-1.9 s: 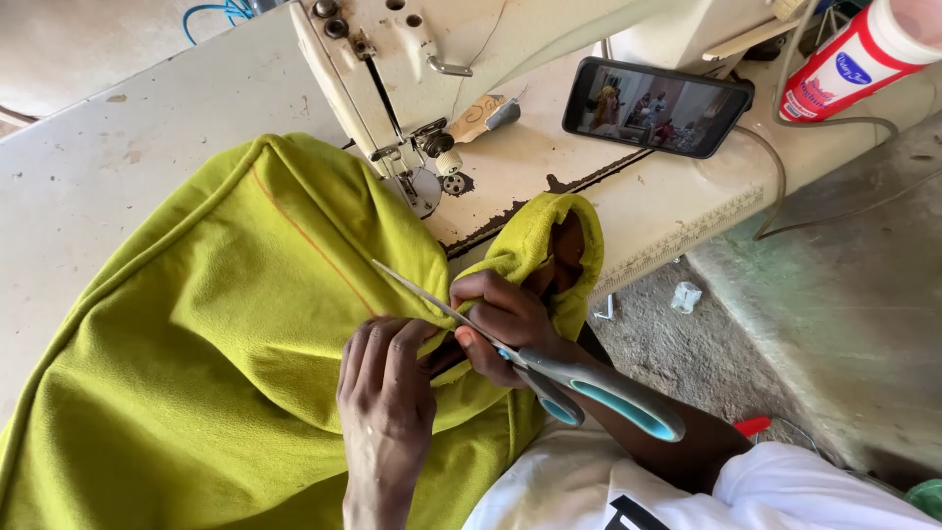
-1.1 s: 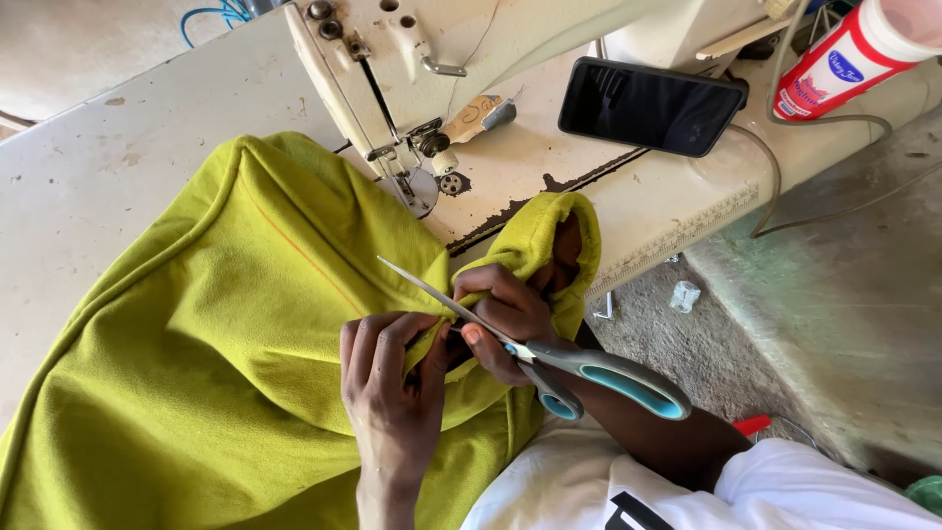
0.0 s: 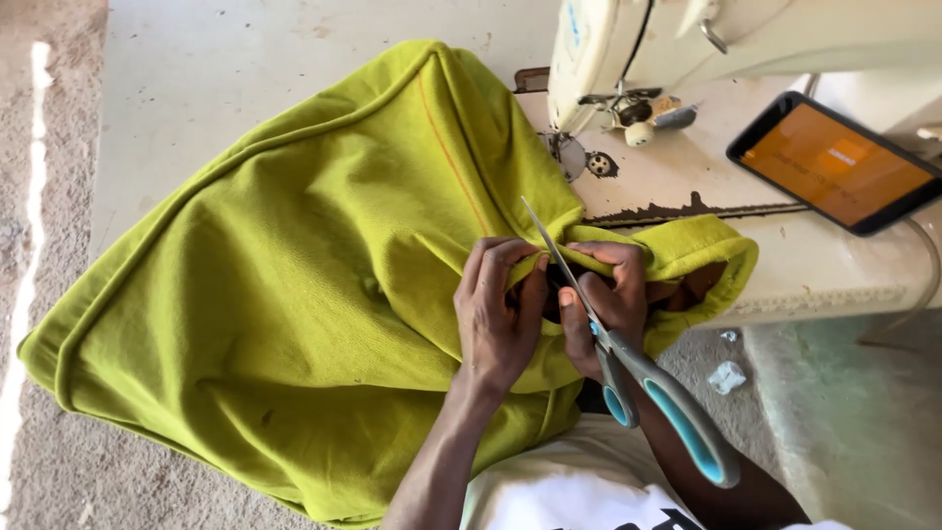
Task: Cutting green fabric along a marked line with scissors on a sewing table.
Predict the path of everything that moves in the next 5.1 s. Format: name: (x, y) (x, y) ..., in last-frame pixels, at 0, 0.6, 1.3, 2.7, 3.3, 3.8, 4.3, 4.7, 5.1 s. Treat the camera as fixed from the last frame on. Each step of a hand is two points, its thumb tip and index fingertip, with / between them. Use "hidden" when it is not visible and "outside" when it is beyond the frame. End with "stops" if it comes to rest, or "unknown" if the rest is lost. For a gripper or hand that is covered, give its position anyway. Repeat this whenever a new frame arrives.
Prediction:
lime green fabric garment: (346, 280) (328, 301) (327, 310) (334, 304) (330, 305) (328, 311) (326, 306) (332, 311) (337, 311)
grey and teal scissors: (601, 331) (608, 344) (606, 353) (600, 329) (640, 310) (605, 334) (596, 330) (593, 332) (617, 328)
left hand: (542, 258)/(539, 250) (511, 266)/(511, 262) (563, 274)/(560, 265) (547, 278)/(542, 267) (570, 278)/(540, 261) (564, 267)/(562, 241) (543, 266)/(545, 255) (533, 262)/(533, 251) (520, 257)/(526, 254)
right hand: (570, 282)/(576, 309) (566, 299)/(578, 328) (577, 291)/(565, 321) (566, 281)/(571, 308) (591, 267)/(585, 293) (582, 274)/(565, 286) (564, 276)/(568, 306) (562, 280)/(563, 305) (570, 279)/(583, 317)

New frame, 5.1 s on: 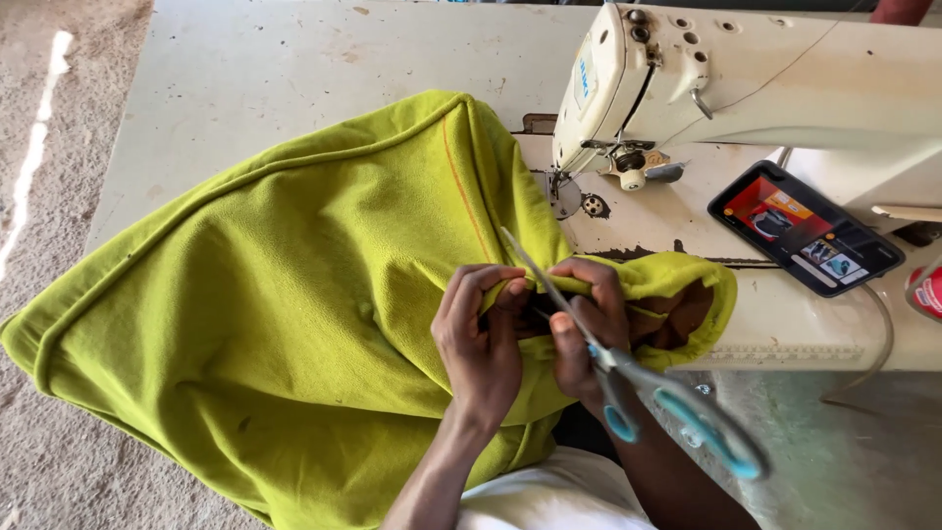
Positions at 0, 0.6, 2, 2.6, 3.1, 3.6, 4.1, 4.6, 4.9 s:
lime green fabric garment: (336, 309) (332, 311) (329, 310) (332, 310) (333, 308) (330, 310) (329, 314) (327, 329) (327, 332)
grey and teal scissors: (599, 353) (644, 318) (599, 348) (594, 349) (592, 348) (597, 359) (610, 353) (606, 358) (593, 362)
left hand: (515, 276)/(521, 274) (544, 288)/(539, 273) (552, 288)/(556, 281) (544, 290)/(549, 287) (541, 296)/(546, 290) (525, 303)/(535, 300) (568, 320)/(540, 295) (545, 304)/(548, 292) (550, 309)/(553, 294)
right hand: (559, 302)/(568, 341) (600, 281)/(589, 265) (575, 291)/(569, 317) (566, 298)/(570, 325) (563, 300)/(569, 323) (566, 320)/(581, 330) (570, 293)/(569, 324) (577, 295)/(570, 324) (568, 303)/(557, 320)

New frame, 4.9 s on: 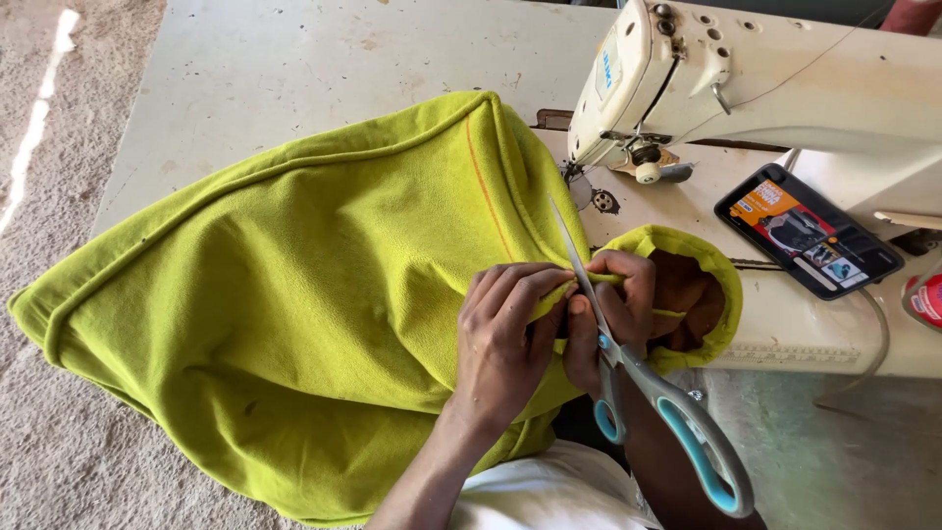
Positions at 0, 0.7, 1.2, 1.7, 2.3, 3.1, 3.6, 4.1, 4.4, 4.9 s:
lime green fabric garment: (349, 305) (350, 299) (349, 310) (352, 311) (355, 315) (356, 296) (386, 266) (375, 270) (386, 263) (408, 255)
grey and teal scissors: (608, 344) (609, 349) (605, 361) (638, 345) (621, 366) (586, 331) (580, 326) (591, 337) (598, 341) (613, 336)
left hand: (568, 292)/(573, 277) (571, 286)/(571, 274) (543, 284)/(542, 275) (576, 298)/(552, 286) (561, 286)/(562, 271) (551, 273)/(564, 239) (541, 273)/(560, 261) (550, 283)/(571, 271) (559, 281)/(577, 274) (560, 286)/(574, 283)
right hand: (587, 286)/(573, 305) (580, 296)/(581, 305) (573, 296)/(576, 339) (594, 274)/(593, 314) (597, 304)/(591, 340) (555, 294)/(569, 293) (542, 314)/(561, 296) (551, 308)/(573, 300) (574, 346)/(592, 293) (884, 346)/(890, 332)

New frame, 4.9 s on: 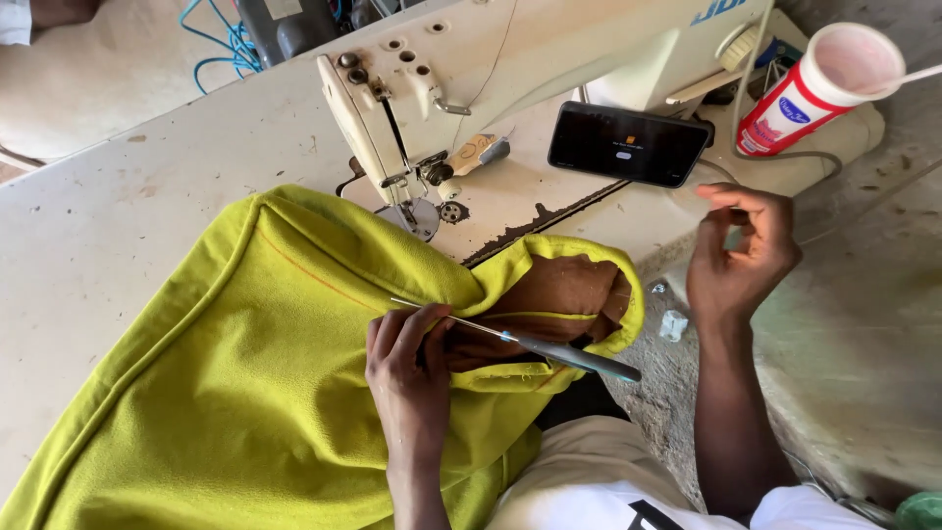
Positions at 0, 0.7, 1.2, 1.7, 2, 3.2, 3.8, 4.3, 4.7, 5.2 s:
lime green fabric garment: (272, 390) (276, 380) (281, 380) (257, 430) (257, 443) (252, 424) (260, 419) (256, 416) (259, 430) (260, 437)
grey and teal scissors: (509, 337) (513, 337) (511, 338) (507, 343) (504, 327) (497, 344) (558, 370) (604, 370) (726, 295) (607, 343)
left hand: (439, 322)/(449, 311) (443, 321)/(451, 309) (441, 322)/(449, 310) (433, 327)/(443, 314) (430, 323)/(431, 307) (438, 336)/(423, 324) (534, 387)/(493, 325) (556, 394)/(569, 358) (496, 351)/(476, 325) (524, 372)/(488, 321)
right hand: (725, 210)/(719, 200) (696, 193)/(699, 190) (577, 299)/(580, 291) (623, 424)/(575, 328) (617, 373)/(586, 351) (520, 363)/(506, 346) (605, 393)/(573, 334) (570, 417)/(581, 391) (721, 301)/(715, 279) (578, 352)/(564, 313)

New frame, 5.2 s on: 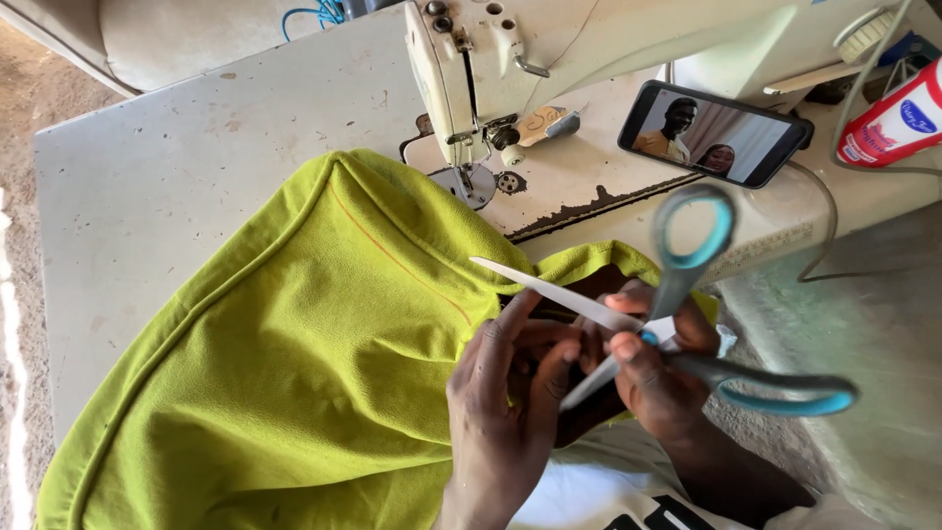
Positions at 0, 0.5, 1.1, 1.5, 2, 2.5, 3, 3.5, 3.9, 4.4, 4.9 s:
lime green fabric garment: (312, 361) (318, 353) (319, 346) (320, 347) (319, 348) (315, 343) (308, 335) (311, 341) (306, 343) (295, 369) (292, 387)
grey and teal scissors: (655, 337) (636, 387) (611, 344) (565, 329) (546, 338) (543, 328) (532, 325) (528, 321) (531, 321) (553, 328) (533, 344)
left hand: (565, 349)/(538, 292) (543, 338)/(537, 340) (523, 326)/(504, 301) (503, 315)/(504, 310) (489, 316)/(489, 319) (488, 299)/(491, 297) (476, 304)/(486, 299) (482, 300)/(481, 293) (480, 300)/(477, 296) (481, 301)/(464, 305) (467, 312)/(459, 329)
right hand: (622, 341)/(615, 300) (600, 380)/(597, 366) (592, 341)/(567, 304) (535, 315)/(527, 307) (514, 320)/(503, 307) (514, 313)/(508, 294) (507, 312)/(506, 295) (502, 309)/(508, 304) (506, 308)/(504, 308) (526, 320)/(520, 325) (504, 338)/(495, 326)

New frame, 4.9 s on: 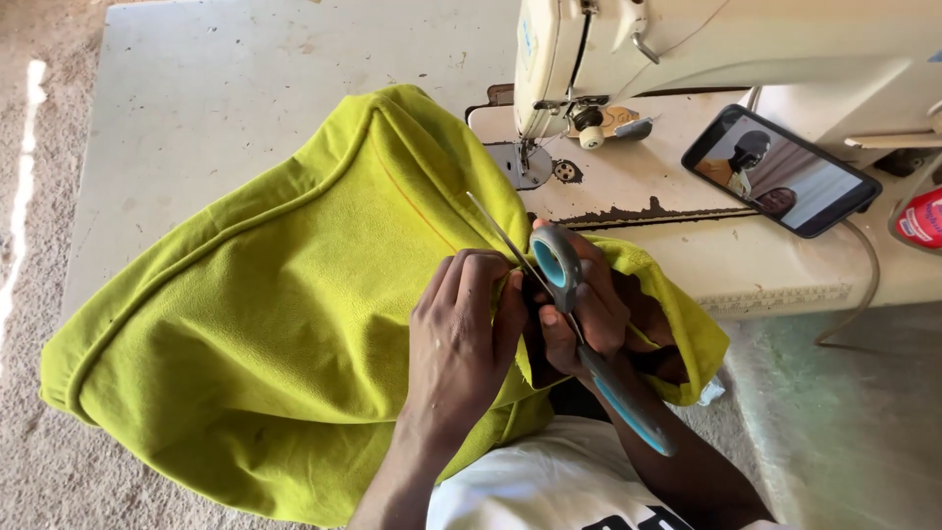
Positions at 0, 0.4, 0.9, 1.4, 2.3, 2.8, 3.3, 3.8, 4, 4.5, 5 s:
lime green fabric garment: (331, 302) (330, 319) (329, 312) (329, 308) (339, 297) (327, 311) (313, 309) (317, 301) (321, 298) (330, 290) (342, 279)
grey and teal scissors: (574, 322) (573, 327) (581, 318) (570, 315) (572, 299) (572, 304) (549, 304) (558, 313) (551, 313) stops
left hand: (521, 273)/(506, 290) (515, 276)/(506, 291) (497, 277)/(492, 286) (476, 276)/(476, 282) (483, 300)/(499, 277) (514, 273)/(512, 280) (494, 267)/(489, 266) (489, 264)/(489, 263) (492, 261)/(487, 259) (493, 259)/(490, 260) (468, 258)/(477, 258)
right hand: (550, 308)/(537, 298) (546, 313)/(527, 298) (561, 316)/(544, 314) (548, 309)/(540, 288) (554, 289)/(552, 299) (548, 289)/(546, 307) (522, 286)/(508, 299) (539, 300)/(519, 305) (531, 299)/(517, 301) (525, 295)/(516, 302) (536, 297)/(524, 306)

